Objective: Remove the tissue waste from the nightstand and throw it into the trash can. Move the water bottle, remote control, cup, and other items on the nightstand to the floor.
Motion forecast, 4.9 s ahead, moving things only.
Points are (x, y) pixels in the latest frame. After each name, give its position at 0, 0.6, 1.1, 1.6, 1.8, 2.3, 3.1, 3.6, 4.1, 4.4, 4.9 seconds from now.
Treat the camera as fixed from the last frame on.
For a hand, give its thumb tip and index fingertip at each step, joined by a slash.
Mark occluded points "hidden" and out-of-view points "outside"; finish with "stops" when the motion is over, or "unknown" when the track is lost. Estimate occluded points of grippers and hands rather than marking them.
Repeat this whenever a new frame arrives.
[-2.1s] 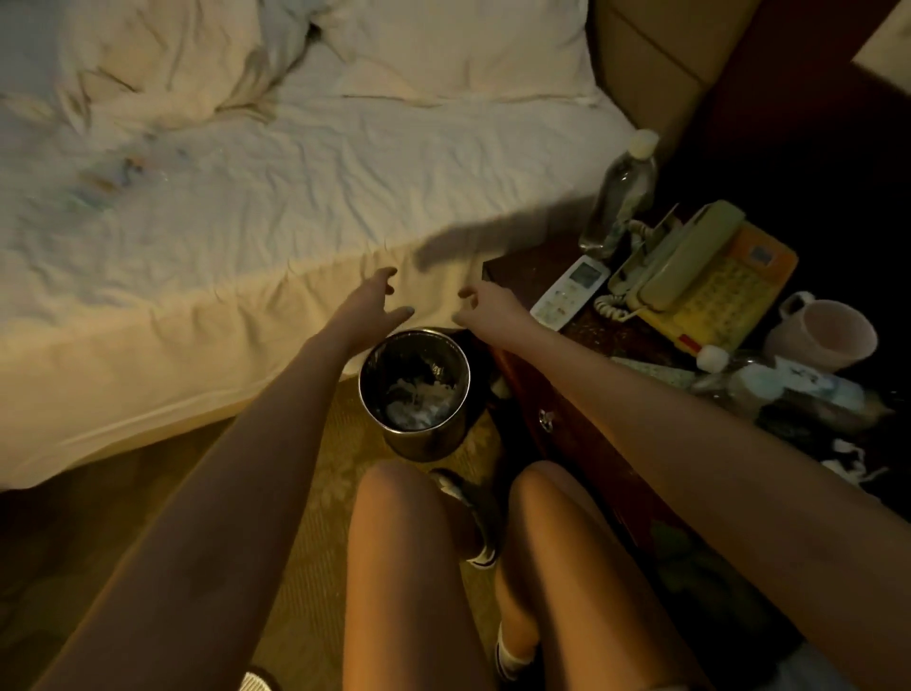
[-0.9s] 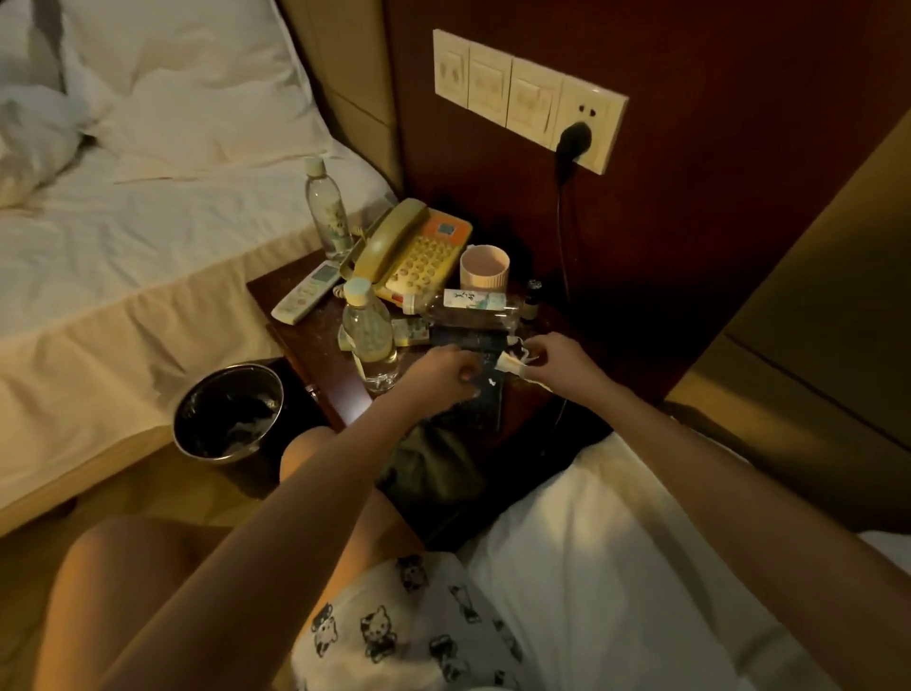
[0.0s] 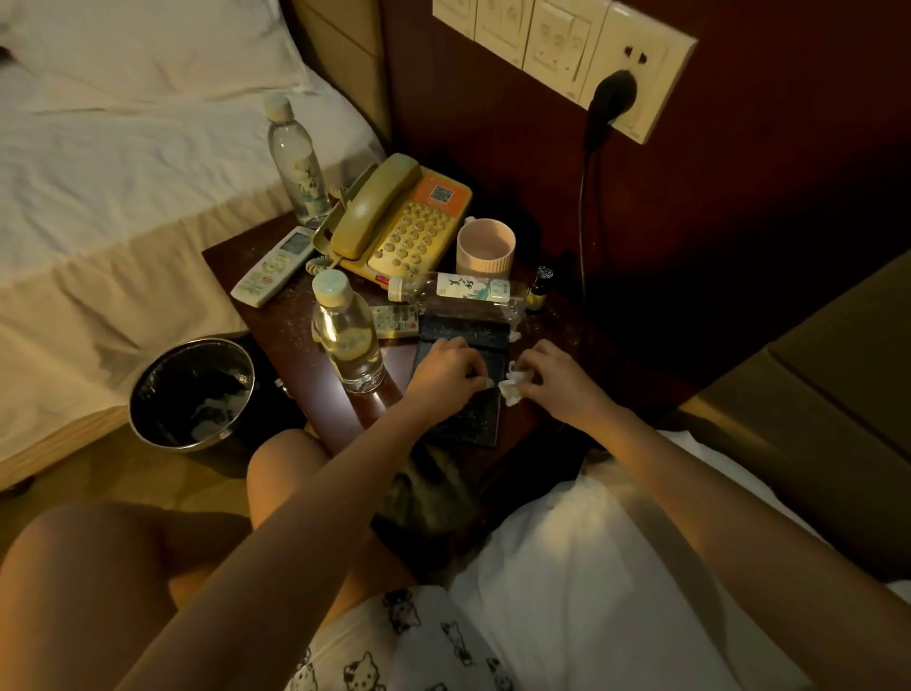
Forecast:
crumpled white tissue: (514, 385) (509, 339) (532, 294) (311, 163) (198, 198) (212, 367) hidden hidden hidden hidden hidden
tiny white tissue scrap: (488, 382) (437, 363) (330, 301) (144, 194) (24, 231) (117, 377) hidden hidden hidden hidden hidden
empty clear bottle with white cap: (458, 296) (458, 296) (458, 296) (458, 296) (458, 296) (458, 296) (458, 296) (458, 296) (458, 296) (423, 287) (425, 273)
left hand: (487, 379)/(481, 378) (439, 360)/(431, 360) (430, 355)/(426, 354) (147, 190)/(135, 194) (36, 229)/(23, 236) (120, 374)/(116, 375) (116, 321)/(118, 313) (139, 230)/(141, 212) (346, 330)/(326, 274) (362, 349)/(337, 283) (365, 337)/(340, 289)
right hand: (516, 380)/(516, 375) (511, 336)/(516, 343) (526, 291)/(533, 305) (264, 147)/(289, 170) (133, 181)/(138, 193) (178, 358)/(178, 357) (149, 302)/(165, 294) (210, 183)/(227, 173) (419, 285)/(431, 264) (411, 315)/(419, 266) (415, 302)/(423, 247)

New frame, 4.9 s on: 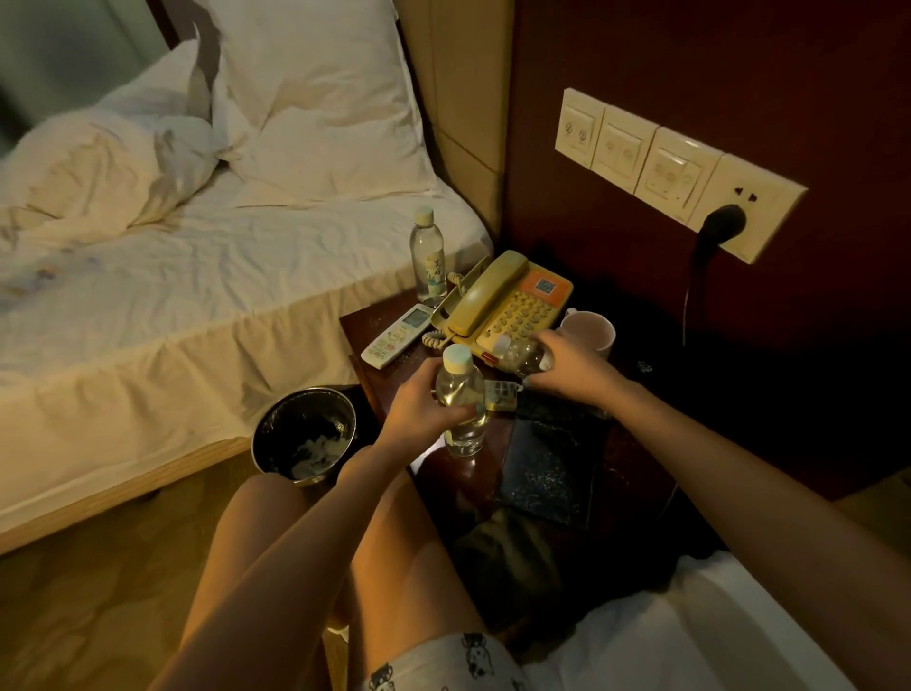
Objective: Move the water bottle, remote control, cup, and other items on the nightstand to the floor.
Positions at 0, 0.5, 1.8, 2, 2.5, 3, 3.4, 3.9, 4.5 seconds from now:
water bottle with pale blue cap: (461, 400) (331, 380) (313, 279) (309, 266) (189, 290) (51, 446) (98, 529) (168, 504) (199, 510)
empty clear bottle with white cap: (530, 356) (405, 330) hidden hidden hidden hidden hidden hidden hidden
water bottle with white cap: (428, 256) (428, 256) (426, 257) (428, 259) (348, 272) (143, 368) (181, 471) (235, 476) (241, 486)
left hand: (477, 408)/(460, 364) (339, 373)/(312, 354) (323, 265)/(297, 258) (320, 251)/(293, 245) (198, 273)/(162, 269) (59, 420)/(10, 424) (111, 512)/(71, 520) (185, 495)/(159, 504) (201, 502)/(153, 493)
right hand: (520, 381)/(530, 333) (407, 313)/(425, 278) (410, 249)/(455, 223) (409, 256)/(436, 229) (324, 267)/(344, 240) (113, 375)/(131, 336) (152, 482)/(172, 443) (214, 486)/(233, 446) (194, 498)/(213, 450)

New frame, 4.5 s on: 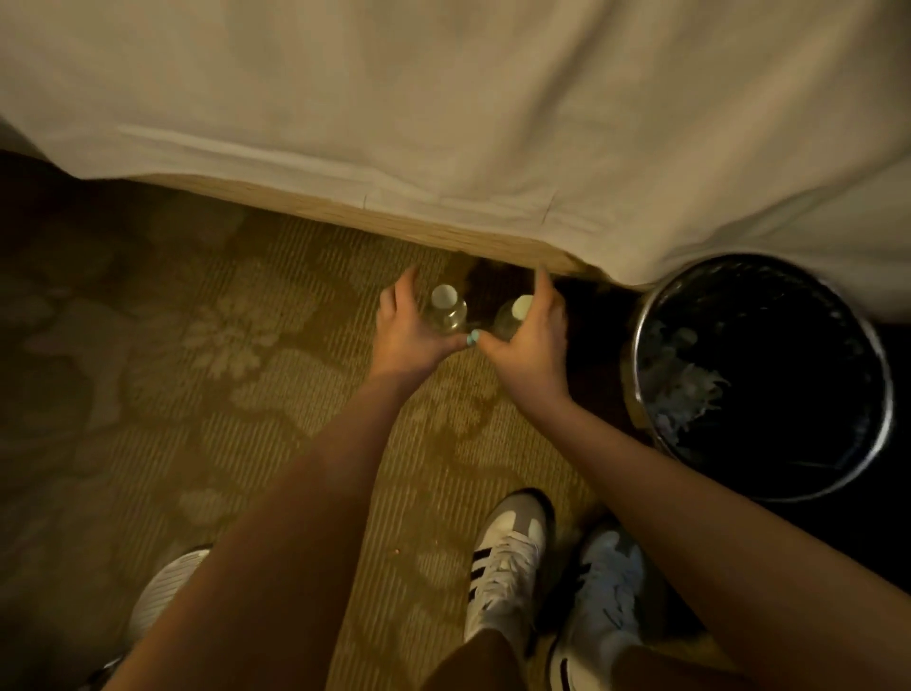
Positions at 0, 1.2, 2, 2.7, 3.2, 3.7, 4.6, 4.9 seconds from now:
white air-conditioner remote: outside outside hidden hidden (314, 394) (387, 392) (396, 408) (396, 408)
grey TV remote: hidden hidden hidden outside (489, 397) (469, 398) (492, 408) (492, 408)

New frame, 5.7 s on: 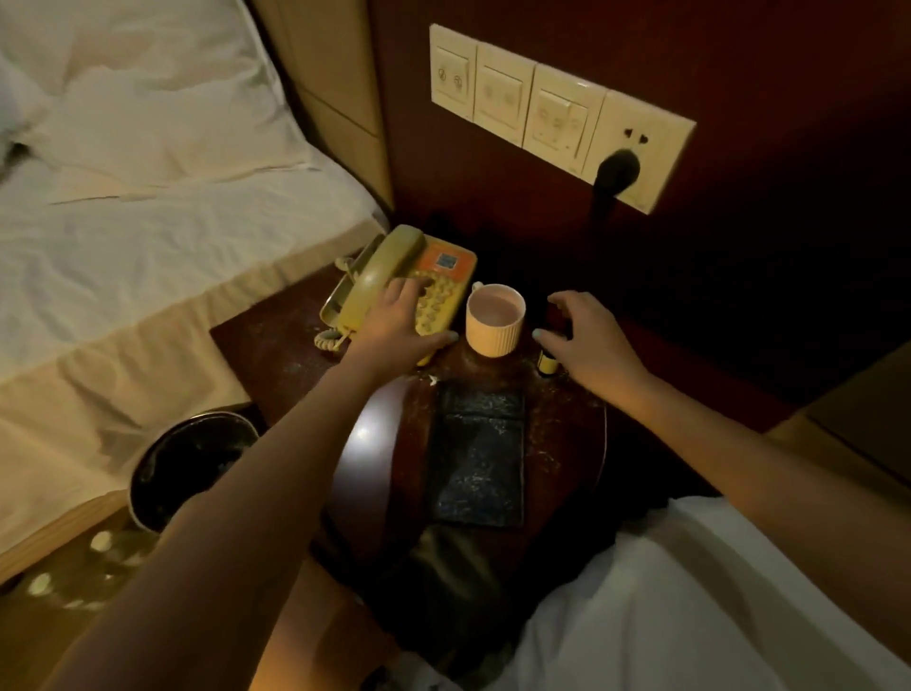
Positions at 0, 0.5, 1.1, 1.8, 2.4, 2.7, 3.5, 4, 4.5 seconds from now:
pink ribbed cup: (494, 319) (498, 318) (438, 272) outside outside outside outside stops
small dark bottle with label: (549, 353) (554, 350) (529, 298) outside outside outside (22, 656) stops
left hand: (453, 332)/(429, 280) (512, 336)/(494, 271) (460, 284)/(420, 217) outside outside outside outside outside outside
right hand: (535, 330)/(549, 293) (550, 360)/(556, 330) (513, 300)/(522, 287) outside outside outside (18, 667)/(29, 629) (10, 663)/(19, 631) outside

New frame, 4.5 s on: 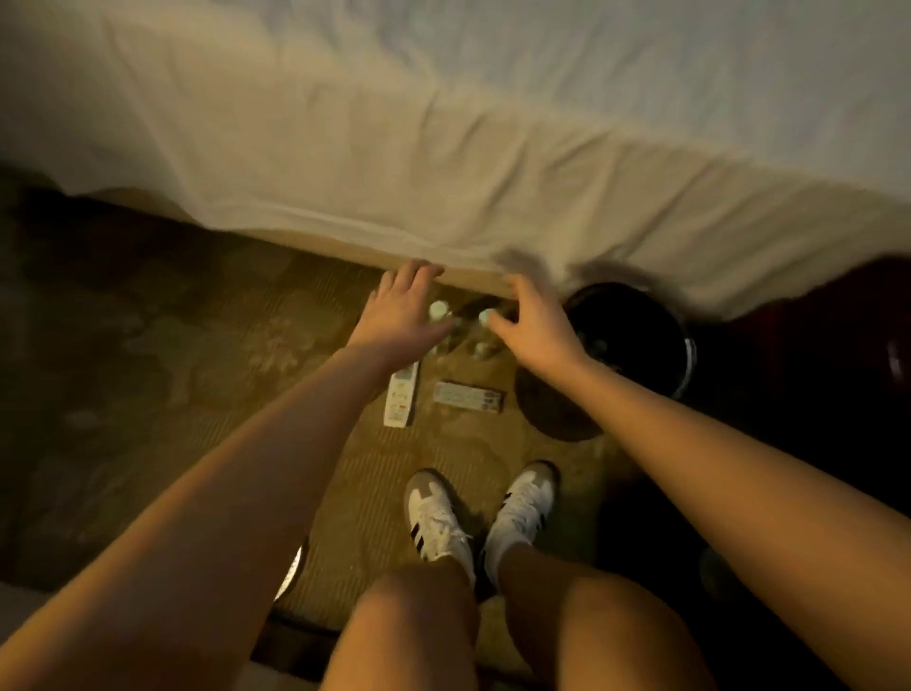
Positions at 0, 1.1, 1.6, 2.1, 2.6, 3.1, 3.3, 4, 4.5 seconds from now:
black leather notepad holder: outside outside outside outside outside (535, 379) (494, 399) (475, 474) (475, 469)
left hand: (457, 317)/(438, 263) outside outside outside outside (474, 327)/(468, 295) (453, 357)/(452, 336) (448, 447)/(446, 436) (459, 416)/(445, 405)
right hand: (483, 309)/(503, 276) outside outside outside outside (593, 337)/(605, 300) (534, 369)/(548, 348) (487, 446)/(502, 437) (486, 431)/(501, 410)

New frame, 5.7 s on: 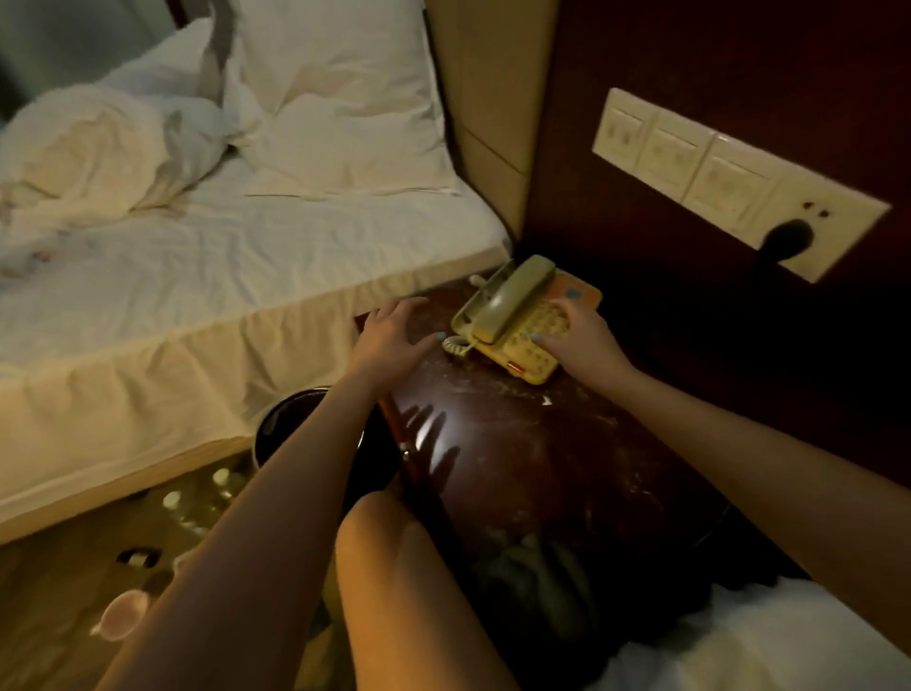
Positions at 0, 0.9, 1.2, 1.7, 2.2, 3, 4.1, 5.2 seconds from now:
yellow corded telephone: (525, 318) (529, 318) (521, 295) (295, 247) outside outside outside hidden
left hand: (438, 335)/(424, 300) (516, 299)/(485, 274) (507, 288)/(467, 260) (229, 242)/(185, 212) outside outside outside (260, 399)/(246, 360)
right hand: (532, 334)/(547, 302) (537, 314)/(581, 304) (524, 283)/(570, 273) (309, 227)/(343, 203) outside outside outside/(33, 660) (302, 424)/(324, 380)

